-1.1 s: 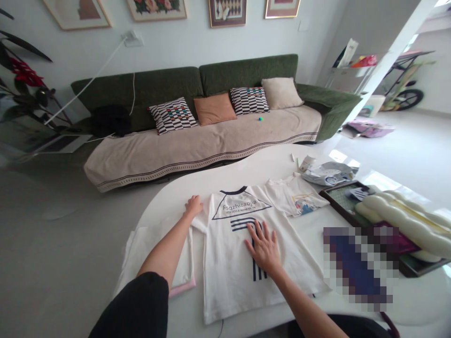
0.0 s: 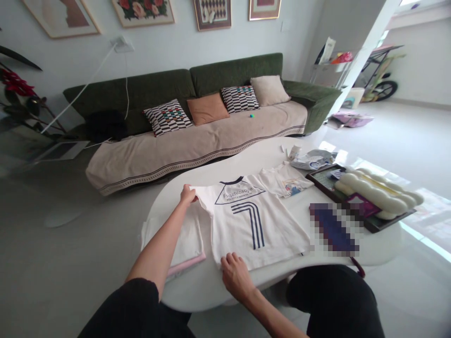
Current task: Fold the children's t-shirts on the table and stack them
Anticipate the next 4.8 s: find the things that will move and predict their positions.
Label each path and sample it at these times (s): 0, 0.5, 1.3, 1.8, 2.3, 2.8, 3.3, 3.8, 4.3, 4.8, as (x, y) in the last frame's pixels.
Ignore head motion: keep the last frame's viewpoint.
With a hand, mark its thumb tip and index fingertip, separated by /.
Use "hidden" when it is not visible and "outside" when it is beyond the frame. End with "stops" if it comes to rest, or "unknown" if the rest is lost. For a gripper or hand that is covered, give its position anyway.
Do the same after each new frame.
white t-shirt with navy number 7: (247, 220) (247, 222) (250, 226) (250, 227) (250, 226) (250, 226) (251, 223) (244, 227) (240, 228) (239, 227)
left hand: (195, 193)/(191, 187) (190, 207)/(192, 201) (228, 193)/(226, 187) (225, 202)/(217, 193) (244, 209)/(239, 197) (246, 207)/(243, 200) (274, 193)/(274, 192) (230, 203)/(227, 201) (229, 198)/(225, 188) (250, 200)/(246, 190)
right hand: (226, 275)/(222, 270) (222, 284)/(216, 278) (247, 273)/(245, 266) (248, 273)/(245, 261) (254, 265)/(246, 248) (272, 279)/(263, 272) (299, 241)/(297, 239) (284, 271)/(266, 253) (271, 257)/(262, 244) (254, 237)/(249, 222)

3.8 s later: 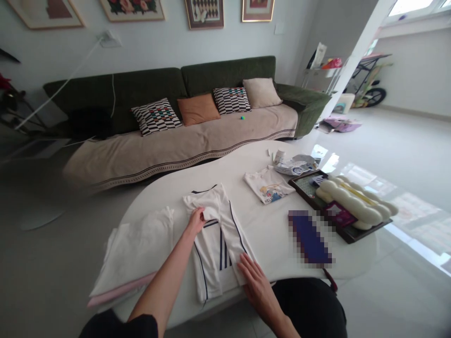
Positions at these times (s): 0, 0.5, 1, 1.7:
left hand: (206, 210)/(204, 207) (205, 205)/(202, 194) (228, 206)/(225, 195) (212, 307)/(216, 272)
right hand: (254, 286)/(237, 266) (239, 271)/(232, 256) (228, 247)/(224, 230) (259, 292)/(240, 265)

